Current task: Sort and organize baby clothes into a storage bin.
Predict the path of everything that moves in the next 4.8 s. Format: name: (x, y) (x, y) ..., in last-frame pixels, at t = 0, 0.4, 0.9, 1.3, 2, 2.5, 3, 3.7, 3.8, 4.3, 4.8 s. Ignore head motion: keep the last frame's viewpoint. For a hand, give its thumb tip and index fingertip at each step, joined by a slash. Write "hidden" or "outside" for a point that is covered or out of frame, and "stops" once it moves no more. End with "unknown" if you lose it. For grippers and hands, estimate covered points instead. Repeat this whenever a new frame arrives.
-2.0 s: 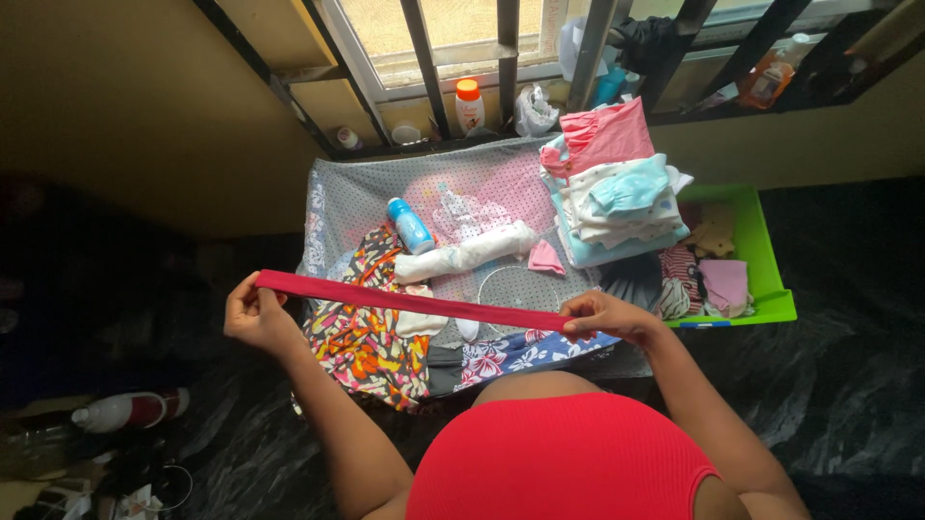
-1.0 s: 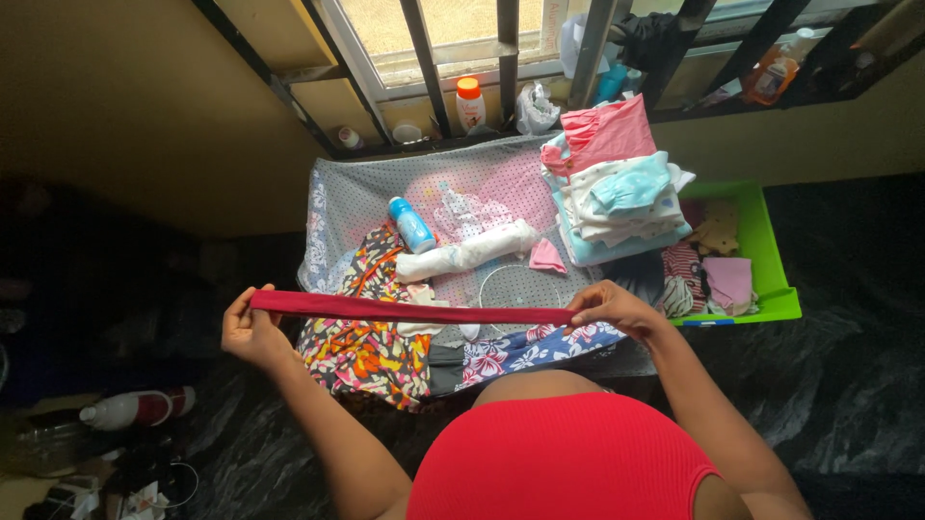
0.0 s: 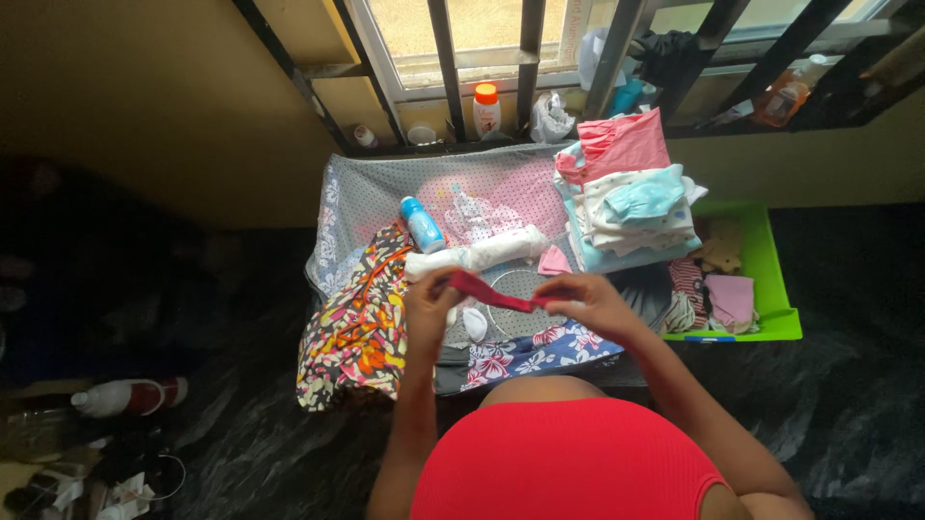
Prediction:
dark red fabric headband: (491, 296) (517, 311) (526, 314) (513, 311) (506, 303) (581, 310) (690, 325) (704, 362) (710, 361) (709, 325) (709, 325)
left hand: (456, 286)/(457, 269) (506, 302)/(513, 287) (526, 321)/(527, 301) (501, 292)/(501, 281) (476, 295)/(472, 278) (579, 330)/(588, 311) (674, 369)/(698, 350) (742, 394)/(753, 381) (745, 392)/(752, 379) (720, 395)/(729, 380) (720, 340)/(740, 322)
right hand: (548, 307)/(539, 294) (532, 314)/(525, 307) (533, 307)/(539, 292) (510, 333)/(499, 324) (523, 317)/(514, 334) (583, 305)/(563, 307) (671, 345)/(662, 329) (691, 368)/(689, 366) (694, 367)/(692, 365) (677, 370)/(675, 369) (705, 321)/(705, 330)

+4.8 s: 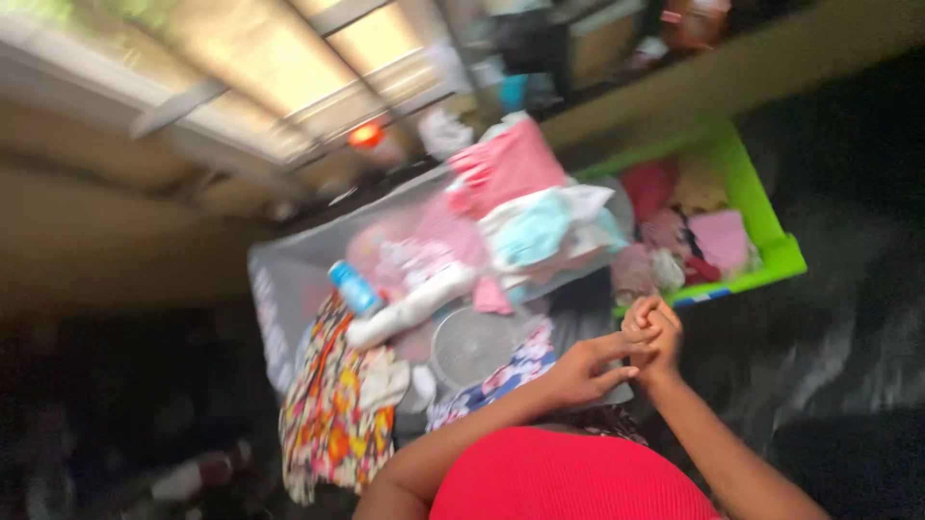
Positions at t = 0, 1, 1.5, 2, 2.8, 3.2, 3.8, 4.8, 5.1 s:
small pink baby mitten: (491, 296) (443, 328) (434, 363) (443, 373) (418, 402) (433, 390) (440, 393) (472, 415) (478, 417)
small cream baby mitten: (383, 378) (380, 375) (388, 378) (404, 393) (421, 369) (423, 378) (414, 398) (440, 387) (444, 388)
left hand: (633, 373)/(650, 345) (387, 413)/(380, 401) (372, 392)/(372, 392) (368, 399)/(373, 395) (403, 376)/(411, 372) (410, 386)/(413, 379) (397, 401)/(397, 399) (431, 427)/(417, 393) (429, 414)/(433, 403)
right hand: (646, 311)/(648, 321) (453, 335)/(450, 329) (441, 357)/(441, 350) (443, 362)/(452, 362) (426, 396)/(428, 395) (435, 384)/(443, 380) (431, 398)/(440, 390) (437, 407)/(438, 404) (437, 393)/(438, 384)

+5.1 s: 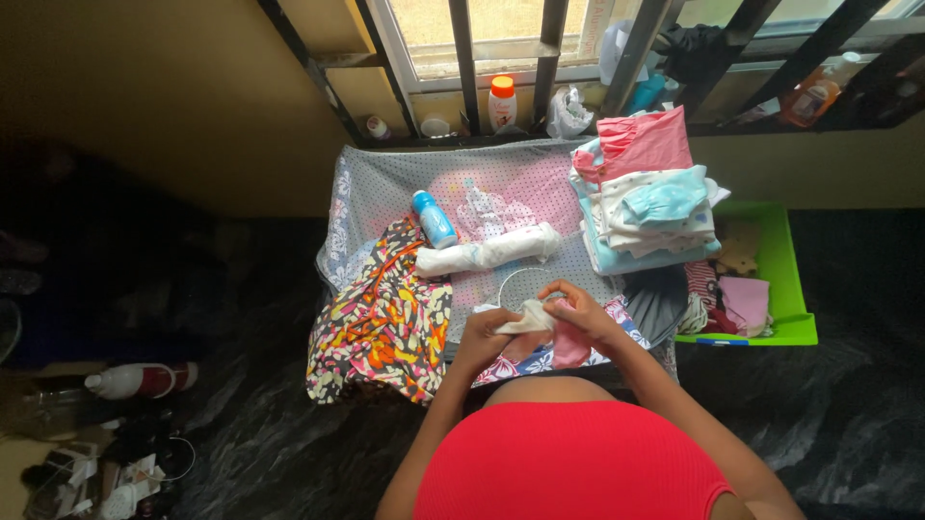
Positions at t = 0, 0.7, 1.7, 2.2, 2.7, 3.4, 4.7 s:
small pink baby mitten: (569, 344) (561, 347) (559, 326) (553, 342) (518, 305) (559, 313) (726, 293)
small cream baby mitten: (529, 318) (520, 314) (516, 299) (509, 306) (499, 305) (590, 288) hidden
left hand: (516, 331)/(523, 322) (519, 321)/(511, 329) (491, 291)/(508, 303) (500, 299)/(507, 293) (484, 296)/(515, 290) (572, 311)/(574, 298) (699, 354)/(703, 350)
right hand: (545, 306)/(540, 303) (532, 325)/(530, 304) (547, 293)/(540, 289) (530, 319)/(523, 307) (546, 305)/(536, 288) (604, 303)/(602, 299) (735, 330)/(735, 326)

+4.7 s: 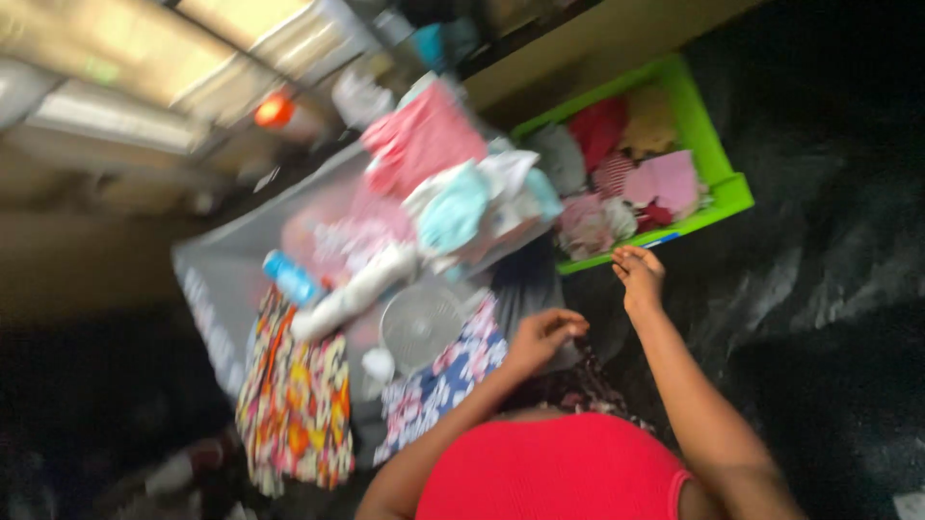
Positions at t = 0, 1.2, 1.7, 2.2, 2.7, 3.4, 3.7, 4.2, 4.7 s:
light pink baby dress with white trim: (347, 243) (347, 243) (347, 243) (347, 243) (375, 318) (386, 315) (387, 320) (420, 379) (610, 421)
grey mesh cover with blue floral border: (390, 296) (384, 309) (375, 326) (363, 306) (369, 275) (357, 273) (352, 273) (341, 282) (338, 302)
left hand: (572, 327)/(577, 318) (346, 451)/(338, 443) (313, 477)/(304, 474) (322, 425)/(298, 411) (285, 365)/(278, 354) (273, 359)/(269, 351) (278, 358)/(273, 352) (289, 367)/(287, 364) (318, 392)/(315, 388)
right hand: (623, 253)/(623, 247) (435, 420)/(428, 417) (414, 405)/(402, 385) (385, 363)/(377, 343) (366, 356)/(348, 341) (352, 337)/(351, 315) (382, 384)/(379, 357) outside/(396, 491) outside/(377, 461)

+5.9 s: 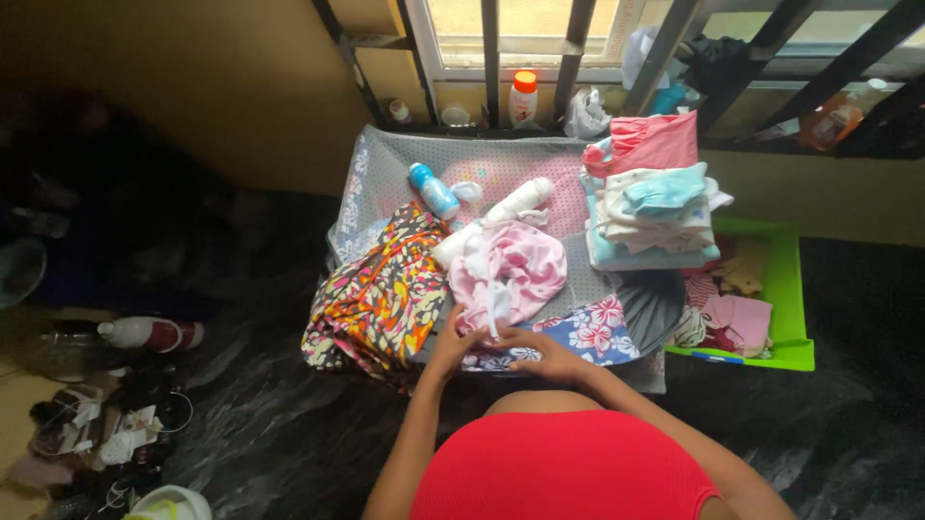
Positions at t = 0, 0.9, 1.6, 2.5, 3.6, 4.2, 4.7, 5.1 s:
light pink baby dress with white trim: (507, 274) (524, 288) (490, 292) (494, 285) (490, 258) (492, 266) (503, 266) (502, 266)
left hand: (484, 330)/(466, 306) (487, 332)/(488, 318) (447, 311)/(454, 300) (471, 282)/(469, 291) (427, 319)/(435, 308) (437, 345)/(444, 336) (472, 313)/(471, 319) (509, 303)/(508, 294)
right hand: (512, 371)/(495, 348) (550, 316)/(536, 287) (526, 281)/(530, 297) (531, 292)/(523, 291) (578, 319)/(561, 301) (580, 349)/(564, 334) (588, 263)/(575, 266) (530, 310)/(518, 310)

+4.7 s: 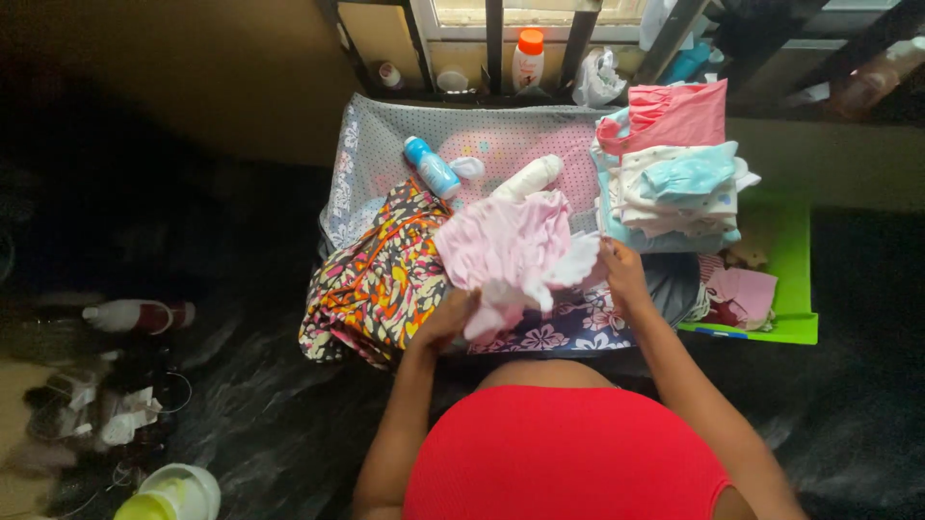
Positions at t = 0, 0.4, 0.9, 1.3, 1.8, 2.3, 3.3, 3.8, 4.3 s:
light pink baby dress with white trim: (513, 256) (515, 257) (543, 266) (528, 267) (509, 281) (516, 271) (509, 270) (507, 282) (510, 280)
left hand: (478, 298)/(477, 304) (519, 292)/(517, 281) (588, 328)/(599, 316) (478, 259)/(485, 267) (435, 273)/(444, 275) (465, 315)/(471, 315) (427, 323)/(436, 311) (512, 368)/(511, 351) (513, 373)/(511, 351)
right hand: (601, 245)/(587, 248) (540, 297)/(528, 297) (545, 303)/(533, 295) (536, 304)/(526, 291) (605, 339)/(593, 326) (526, 301)/(509, 266) (575, 334)/(563, 322) (571, 362)/(551, 351) (572, 365)/(557, 355)

